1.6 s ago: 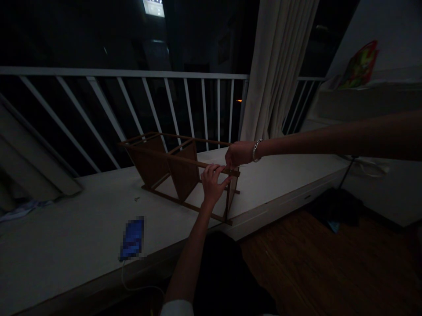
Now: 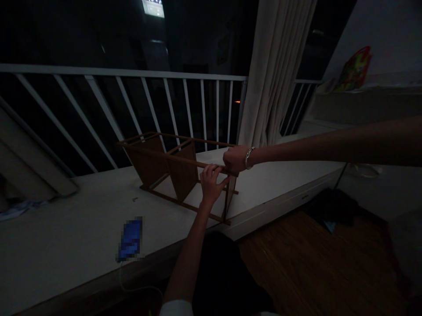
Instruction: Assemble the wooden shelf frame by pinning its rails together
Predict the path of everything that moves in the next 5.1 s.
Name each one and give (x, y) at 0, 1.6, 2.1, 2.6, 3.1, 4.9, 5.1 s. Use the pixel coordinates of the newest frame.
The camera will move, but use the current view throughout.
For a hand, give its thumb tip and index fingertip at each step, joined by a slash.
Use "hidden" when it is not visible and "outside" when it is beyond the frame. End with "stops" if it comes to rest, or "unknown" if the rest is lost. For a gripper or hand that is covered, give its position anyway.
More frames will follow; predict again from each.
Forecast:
small metal hex key: (224, 168) (221, 168) (224, 167) (220, 153) (221, 162) (221, 169) (222, 168)
right hand: (228, 169)/(230, 165) (232, 173)/(232, 170) (230, 171)/(232, 170) (224, 159)/(228, 156) (227, 167)/(231, 165) (228, 171)/(231, 168) (229, 170)/(230, 168)

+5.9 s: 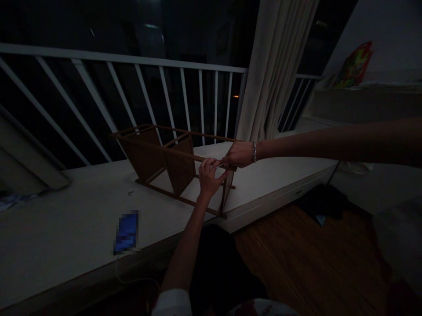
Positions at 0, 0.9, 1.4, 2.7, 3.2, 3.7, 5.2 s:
three-tier wooden shelf frame: (179, 163) (180, 163) (181, 163) (183, 162) (182, 162) (183, 161) (194, 175)
small metal hex key: (221, 162) (222, 163) (222, 163) (215, 146) (240, 135) hidden hidden
left hand: (227, 172)/(221, 162) (228, 173)/(221, 163) (228, 172)/(221, 163) (228, 171)/(222, 162) (227, 172)/(222, 163) (230, 173)/(223, 162) (225, 204)/(214, 176)
right hand: (228, 166)/(226, 163) (230, 165)/(224, 165) (228, 166)/(226, 163) (224, 151)/(224, 147) (242, 137)/(247, 137) (226, 136)/(228, 142) (245, 150)/(245, 156)

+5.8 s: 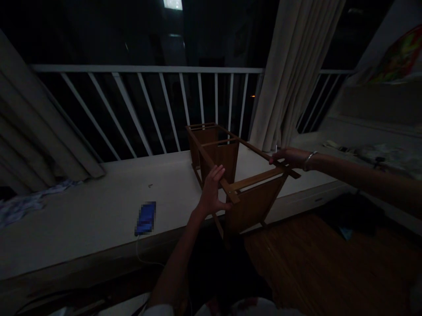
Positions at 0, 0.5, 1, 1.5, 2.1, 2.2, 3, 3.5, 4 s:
three-tier wooden shelf frame: (220, 167) (237, 168) (237, 163) (231, 157) (228, 153) (229, 153) (231, 156) (233, 160) (232, 161)
small metal hex key: (276, 149) (263, 151) (248, 153) (234, 155) hidden hidden hidden (252, 138) hidden
left hand: (236, 209)/(224, 171) (225, 197)/(210, 167) (195, 176)/(184, 156) (181, 159)/(174, 155) (174, 143)/(170, 133) (196, 146)/(195, 136) (211, 156)/(203, 153) (204, 159)/(201, 155) (203, 159)/(201, 156)
right hand: (271, 158)/(271, 163) (285, 168)/(283, 170) (262, 167)/(263, 167) (230, 160)/(230, 160) (213, 152)/(213, 159) (224, 144)/(224, 152) (247, 137)/(249, 141) (249, 141)/(252, 146) (250, 142)/(253, 146)

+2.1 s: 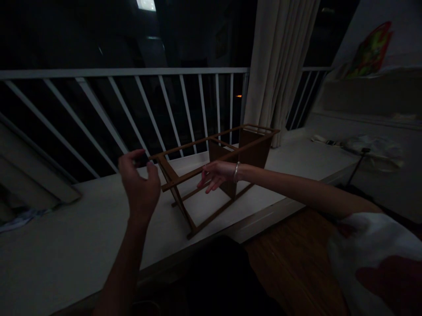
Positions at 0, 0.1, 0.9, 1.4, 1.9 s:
left hand: (152, 165)/(144, 152) (181, 166)/(179, 155) (203, 171)/(193, 167) (195, 175)/(191, 170) (194, 176)/(191, 171)
right hand: (204, 168)/(205, 177) (217, 156)/(218, 166) (241, 143)/(243, 146) (244, 148)/(247, 152) (245, 148)/(248, 152)

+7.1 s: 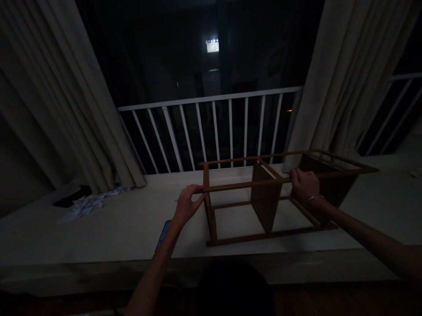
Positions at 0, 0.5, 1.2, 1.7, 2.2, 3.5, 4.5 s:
three-tier wooden shelf frame: (266, 195) (255, 197) (244, 197) (240, 197) (239, 199) stops
small metal hex key: (292, 165) (286, 162) (197, 181) (193, 182) (196, 185) (197, 188) (190, 186)
left hand: (205, 196)/(204, 190) (197, 193)/(200, 190) (195, 190)/(198, 189) (195, 191)/(197, 189) (195, 193)/(196, 190) (195, 191)/(197, 189) (187, 192)/(189, 188)
right hand: (292, 174)/(293, 179) (290, 164)/(285, 167) (199, 184)/(197, 185) (195, 186)/(194, 183) (196, 188)/(197, 187) (199, 187)/(197, 189) (195, 187)/(189, 184)

